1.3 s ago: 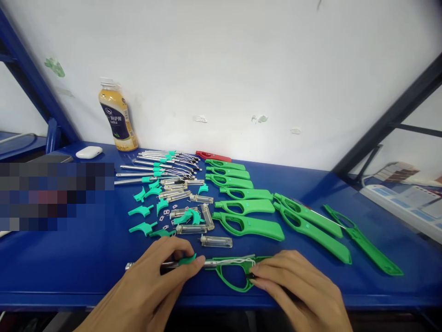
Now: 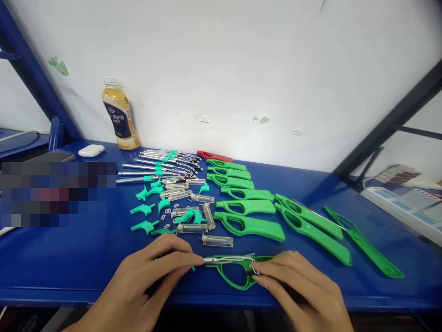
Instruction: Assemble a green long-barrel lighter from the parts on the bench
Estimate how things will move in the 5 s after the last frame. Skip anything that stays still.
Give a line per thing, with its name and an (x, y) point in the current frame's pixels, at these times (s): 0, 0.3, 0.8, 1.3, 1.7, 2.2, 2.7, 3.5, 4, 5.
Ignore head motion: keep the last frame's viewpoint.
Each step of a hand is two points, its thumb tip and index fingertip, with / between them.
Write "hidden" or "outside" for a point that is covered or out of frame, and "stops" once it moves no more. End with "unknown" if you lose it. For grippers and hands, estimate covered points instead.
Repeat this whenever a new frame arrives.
teal plastic trigger: (186, 216) (186, 216) (186, 216) (186, 216) (186, 216) (189, 215) (207, 233) (246, 271) (247, 272) (246, 269)
left hand: (183, 261)/(208, 258) (183, 260)/(204, 263) (174, 263)/(211, 257) (177, 263)/(210, 254) (170, 253)/(196, 246) (187, 214)/(190, 212) unknown
right hand: (261, 273)/(252, 271) (262, 274)/(254, 274) (259, 272)/(261, 274) (260, 274)/(259, 277) (261, 275)/(260, 277) (260, 279)/(259, 275) (263, 274)/(258, 274) (266, 273)/(262, 278) stops

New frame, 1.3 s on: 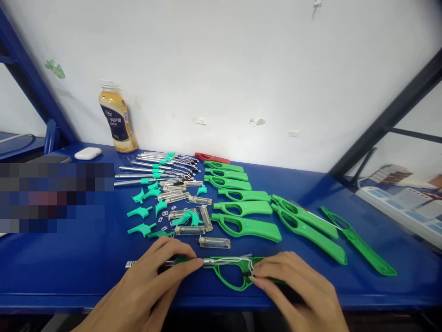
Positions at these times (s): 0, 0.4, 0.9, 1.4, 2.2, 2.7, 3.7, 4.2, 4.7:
teal plastic trigger: (183, 218) (183, 218) (186, 218) (204, 235) (243, 273) (245, 273) (243, 270) (243, 268) (244, 267)
left hand: (174, 266)/(206, 257) (166, 257)/(193, 249) (184, 216)/(187, 215) unknown

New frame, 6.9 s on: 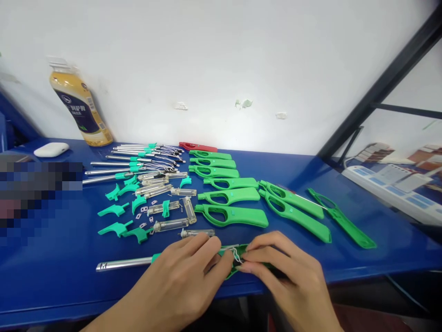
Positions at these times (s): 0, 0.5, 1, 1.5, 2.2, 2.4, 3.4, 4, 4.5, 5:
green lower housing half: (241, 259) (241, 260) (241, 261) (240, 260) (240, 260) (240, 260) (230, 267) stops
left hand: (219, 262)/(232, 256) (216, 263)/(232, 254) (221, 266)/(230, 258) (207, 267)/(229, 255) (183, 259)/(211, 256) (184, 259)/(212, 257) (182, 255)/(192, 212) (153, 216)/(162, 221) (146, 226)/(153, 233) (150, 224)/(156, 233)
right hand: (242, 256)/(244, 264) (243, 254)/(246, 264) (244, 261)/(244, 269) (245, 262)/(244, 271) (241, 265)/(232, 245) (239, 264)/(231, 247) unknown

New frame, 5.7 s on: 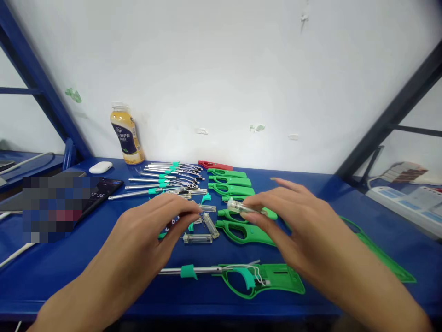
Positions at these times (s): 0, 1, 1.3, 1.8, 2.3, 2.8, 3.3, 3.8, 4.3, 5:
clear fuel tank: (243, 208) (213, 217) (232, 201) (218, 214) (216, 221) (214, 228) (214, 229) (217, 230) (289, 230) (290, 252)
small metal clip: hidden (193, 208) (188, 203) (198, 211) (197, 217) (201, 221) (201, 222) (203, 220) (283, 221) (286, 248)
right hand: (248, 214)/(242, 217) (223, 220)/(210, 217) (240, 210)/(227, 205) (223, 223)/(211, 224) (226, 229)/(224, 246) (223, 235)/(222, 253) (220, 239)/(220, 255) (221, 245)/(223, 258) (278, 239)/(276, 243) (270, 262)/(276, 258)

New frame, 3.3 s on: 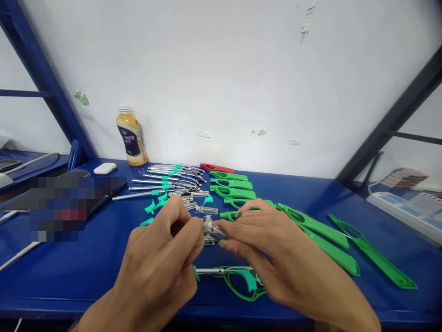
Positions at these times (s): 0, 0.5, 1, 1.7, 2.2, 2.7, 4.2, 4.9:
metal barrel with teal collar and wires: (198, 271) (198, 271) (198, 271) (190, 270) stops
green lower housing half: (254, 286) (254, 286) (254, 286) (269, 276) stops
clear fuel tank: (217, 231) (220, 231) (290, 233) (291, 255) (288, 263) (280, 265) stops
small metal clip: (205, 223) (207, 221) (284, 224) (287, 251) (272, 260) (266, 262) stops
left hand: (168, 233)/(183, 261) (175, 227)/(180, 266) (224, 237)/(239, 242) (249, 260)/(259, 273) (248, 259)/(261, 266) (243, 261)/(257, 271) (242, 263)/(260, 266) (253, 285)/(256, 268)
right hand: (223, 240)/(223, 256) (224, 246)/(225, 259) (279, 241)/(277, 246) (271, 265)/(277, 261) (275, 265)/(276, 257) (272, 267)/(270, 261) (276, 268)/(270, 260) (277, 265)/(269, 258)

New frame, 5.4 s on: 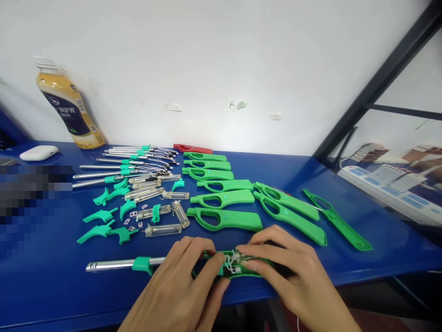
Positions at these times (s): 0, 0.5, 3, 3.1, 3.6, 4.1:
green lower housing half: (236, 265) (236, 265) (230, 271) (230, 271) (229, 277) (229, 278)
green upper housing half: (337, 220) (337, 220) (247, 266) (242, 260) (230, 266) (231, 266)
left hand: (215, 272)/(225, 262) (216, 270)/(229, 261) (171, 261)/(207, 243) (159, 263)/(193, 243) (159, 261)/(198, 251) (160, 261)/(198, 251)

